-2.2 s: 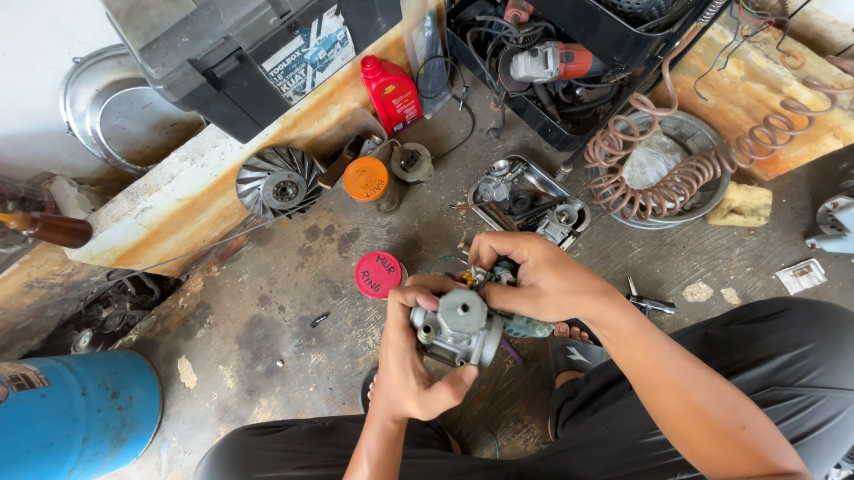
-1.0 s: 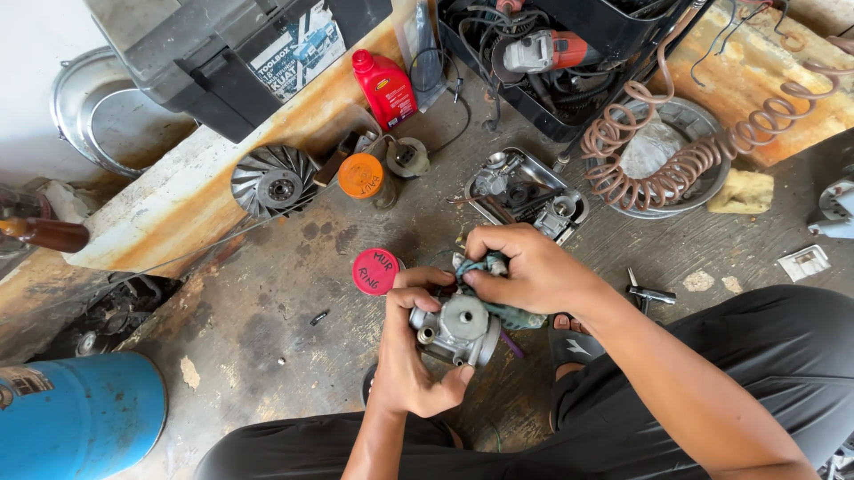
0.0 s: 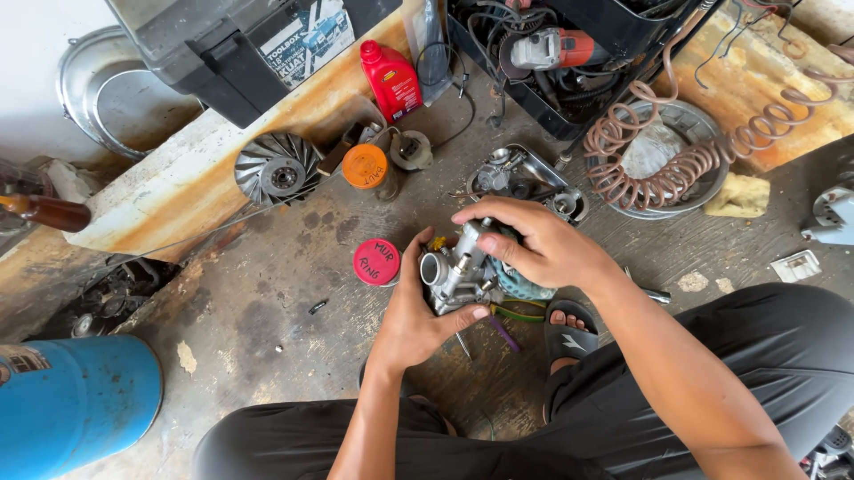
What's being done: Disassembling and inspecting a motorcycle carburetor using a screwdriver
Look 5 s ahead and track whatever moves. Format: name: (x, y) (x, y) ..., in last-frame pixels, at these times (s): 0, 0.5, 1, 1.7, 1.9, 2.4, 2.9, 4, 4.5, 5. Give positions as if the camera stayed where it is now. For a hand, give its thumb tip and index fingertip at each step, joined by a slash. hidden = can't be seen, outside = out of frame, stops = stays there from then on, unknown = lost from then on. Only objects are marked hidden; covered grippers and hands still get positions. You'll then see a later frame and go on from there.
silver metal carburetor: (458, 271) (462, 280) (465, 279) (444, 259) (417, 242) (396, 244) (388, 249) (399, 239) (377, 239) (351, 261)
dirty blue-green rag: (520, 277) (519, 288) (524, 289) (598, 267) (591, 274) (578, 266) stops
black rubber intake boot: (525, 190) (525, 190) (525, 190) (525, 190) (525, 190) (525, 190) (504, 188) (536, 232) (506, 250) (437, 241)
left hand: (484, 315)/(428, 235) (484, 307)/(435, 239) (476, 299)/(428, 237) (468, 284)/(405, 239) (454, 262)/(373, 218) (424, 272)/(355, 223) (395, 275)/(371, 222) (433, 270)/(381, 238) (423, 254)/(349, 233) (360, 264)/(343, 275)
right hand: (487, 234)/(460, 219) (488, 234)/(495, 245) (489, 231)/(487, 245) (585, 227)/(591, 233) (585, 238)/(592, 242) (563, 158)/(549, 153) (505, 207)/(519, 183) (578, 238)/(539, 190) (530, 265)/(507, 200) (473, 241)/(455, 196)

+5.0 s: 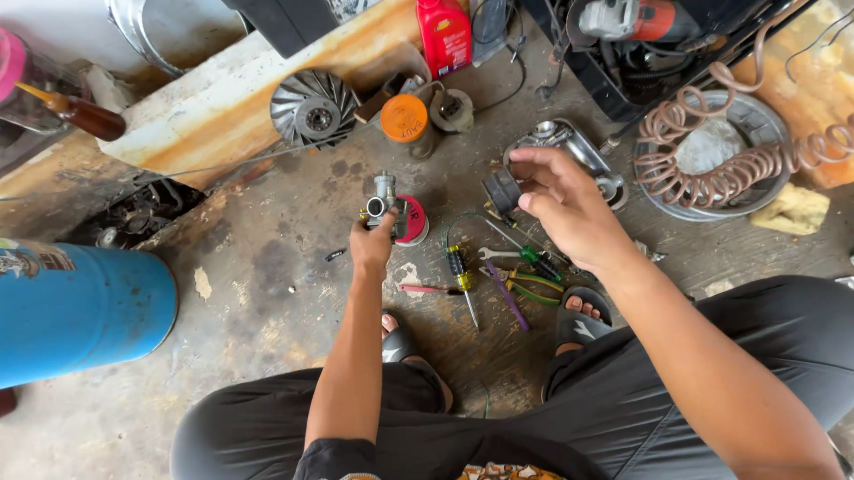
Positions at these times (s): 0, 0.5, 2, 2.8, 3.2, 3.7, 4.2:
silver metal carburetor: (383, 207) (397, 204) (409, 206) stops
dirty blue-green rag: (646, 252) (646, 252) (604, 265) (595, 227) (539, 238) (530, 288) (544, 267)
black rubber intake boot: (503, 191) (508, 191) (540, 204) (526, 218) (505, 222) (508, 231) (522, 219)
left hand: (392, 211)/(373, 220) (418, 211)/(383, 214) (499, 192)/(516, 178) (467, 199)/(515, 186) (465, 191)/(502, 209) (472, 222)/(501, 211) (478, 207)/(513, 207)
right hand: (526, 202)/(515, 152) (533, 195)/(527, 160) (608, 262)/(622, 248) (605, 208)/(604, 192) (513, 260)/(509, 224) (511, 252)/(506, 268) (525, 242)/(510, 244)

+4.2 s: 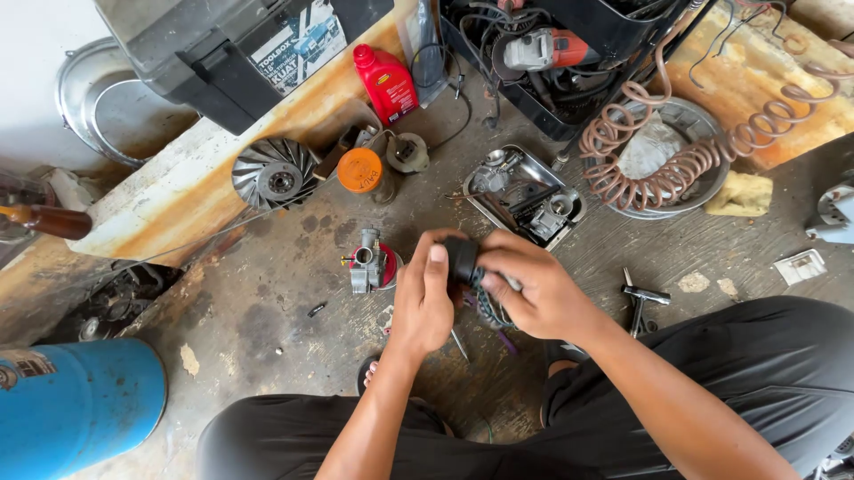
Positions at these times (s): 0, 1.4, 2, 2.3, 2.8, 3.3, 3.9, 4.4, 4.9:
dirty blue-green rag: (491, 301) (489, 278) (503, 317) (510, 279) (544, 285) (559, 312) (564, 320) (573, 332) (569, 327)
black rubber intake boot: (460, 261) (451, 276) (475, 276) (479, 273) (483, 294) (496, 302) (502, 314) (504, 327) (503, 322)
left hand: (431, 249)/(468, 241) (462, 296)/(452, 255) (492, 305)/(471, 262) (490, 300)/(475, 271) (488, 319)/(462, 255) (486, 327)/(465, 307) (495, 335)/(486, 296) (507, 337)/(498, 293) (506, 338)/(497, 288)
right hand: (481, 274)/(469, 278) (484, 292)/(475, 268) (491, 251)/(497, 290) (517, 229)/(499, 259) (507, 322)/(490, 252) (524, 335)/(511, 305) (528, 343)/(515, 317) (524, 354)/(517, 305) (523, 352)/(519, 294)

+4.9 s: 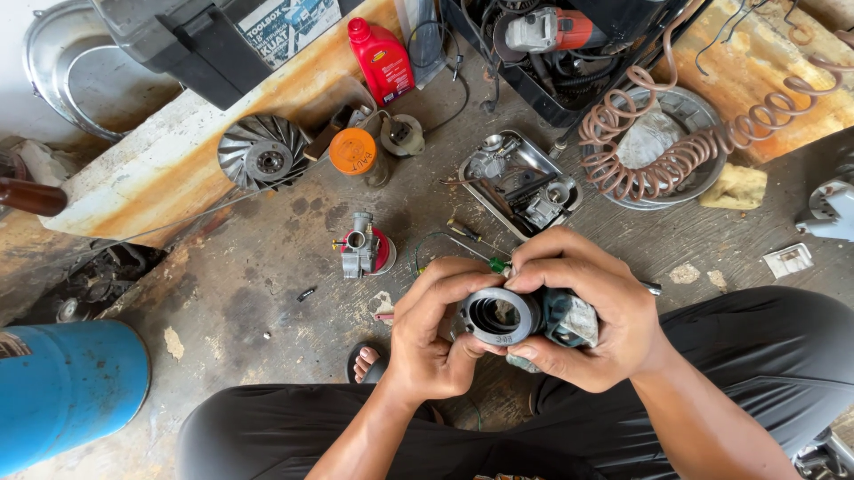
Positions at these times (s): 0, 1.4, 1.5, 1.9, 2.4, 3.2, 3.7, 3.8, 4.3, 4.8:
dirty blue-green rag: (566, 320) (547, 297) (545, 298) (547, 291) (545, 298) (543, 298) (542, 296) (541, 296) (545, 281) (538, 279)
black rubber intake boot: (500, 315) (494, 283) (494, 283) (506, 270) (508, 274) (503, 278) (504, 279) (502, 279) (479, 269) (478, 271)
left hand: (503, 330)/(494, 280) (482, 309)/(480, 241) (482, 319)/(480, 244) (489, 306)/(486, 284) (491, 311)/(486, 292) (480, 303)/(486, 293) (478, 301)/(483, 308) (480, 302)/(483, 307) (476, 306)/(477, 300) (475, 300)/(476, 304)
right hand: (520, 345)/(517, 286) (510, 327)/(509, 248) (501, 322)/(500, 257) (522, 304)/(508, 236) (525, 308)/(506, 237) (510, 310)/(509, 244) (514, 309)/(501, 249) (514, 308)/(501, 248) (500, 302)/(488, 295) (507, 304)/(498, 298)

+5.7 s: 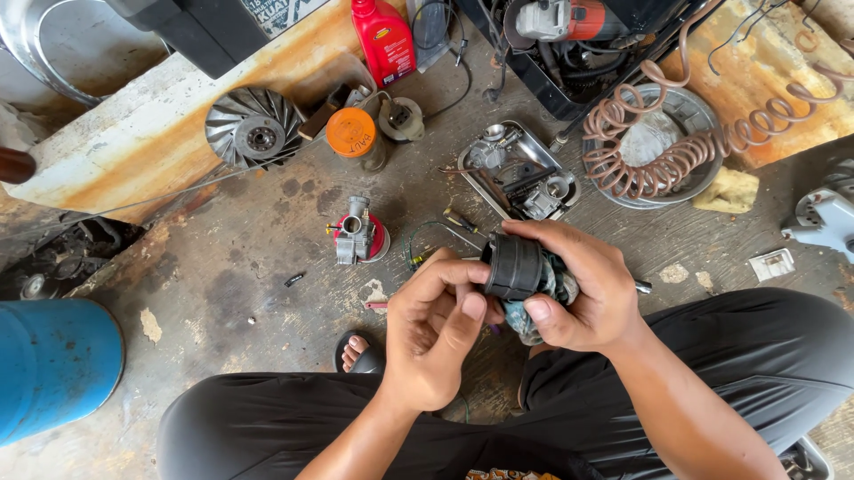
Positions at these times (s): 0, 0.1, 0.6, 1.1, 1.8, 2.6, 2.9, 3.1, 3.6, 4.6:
dirty blue-green rag: (547, 293) (548, 293) (535, 296) (556, 318) (559, 347) (575, 317) (568, 350) (570, 352) (567, 328) (556, 344)
black rubber intake boot: (511, 267) (512, 267) (490, 262) (505, 297) (488, 304) (501, 288) (498, 299) (500, 299) (507, 281) (506, 299)
left hand: (482, 298)/(491, 279) (488, 304)/(493, 278) (448, 268)/(475, 261) (469, 305)/(488, 298) (452, 298)/(483, 286) (466, 302)/(505, 268) (470, 299)/(500, 275) (469, 300)/(500, 273) (447, 278)/(481, 262) (471, 295)/(477, 280)
right hand: (525, 296)/(514, 228) (524, 296)/(517, 226) (510, 305)/(515, 231) (525, 319)/(535, 275) (516, 337)/(521, 303) (523, 314)/(537, 257) (508, 335)/(529, 291) (508, 334)/(530, 293) (557, 337)/(540, 260) (511, 350)/(540, 284)

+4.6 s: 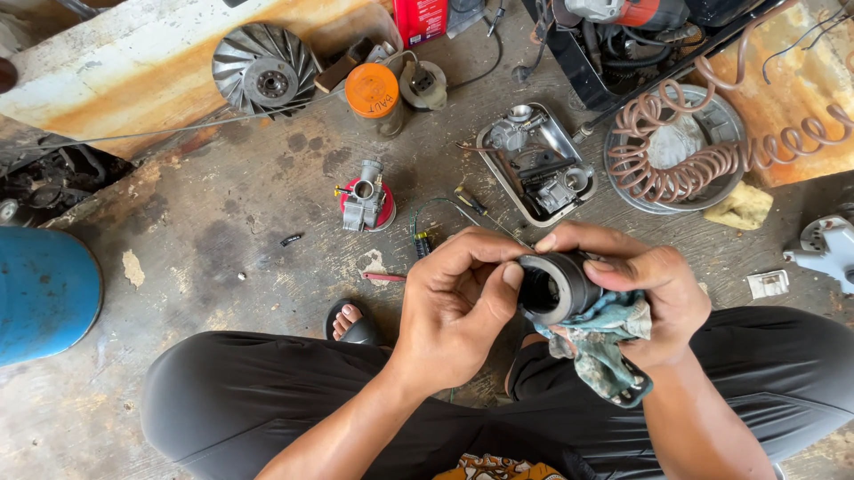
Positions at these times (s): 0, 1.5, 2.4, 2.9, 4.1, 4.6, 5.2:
dirty blue-green rag: (603, 340) (559, 351) (608, 325) (610, 314) (612, 309) (610, 313) (615, 307)
black rubber intake boot: (554, 287) (544, 314) (558, 274) (554, 270) (564, 280) stops
left hand: (516, 278)/(526, 264) (521, 301)/(509, 299) (511, 290)/(523, 252) (511, 291)/(519, 252) (532, 312)/(537, 299) (531, 313)/(539, 304) (554, 331)/(562, 314)
right hand: (547, 341)/(598, 276) (543, 338)/(582, 327) (545, 314)/(575, 233) (556, 306)/(565, 226) (565, 313)/(562, 227) (571, 318)/(560, 233) (583, 318)/(554, 224)

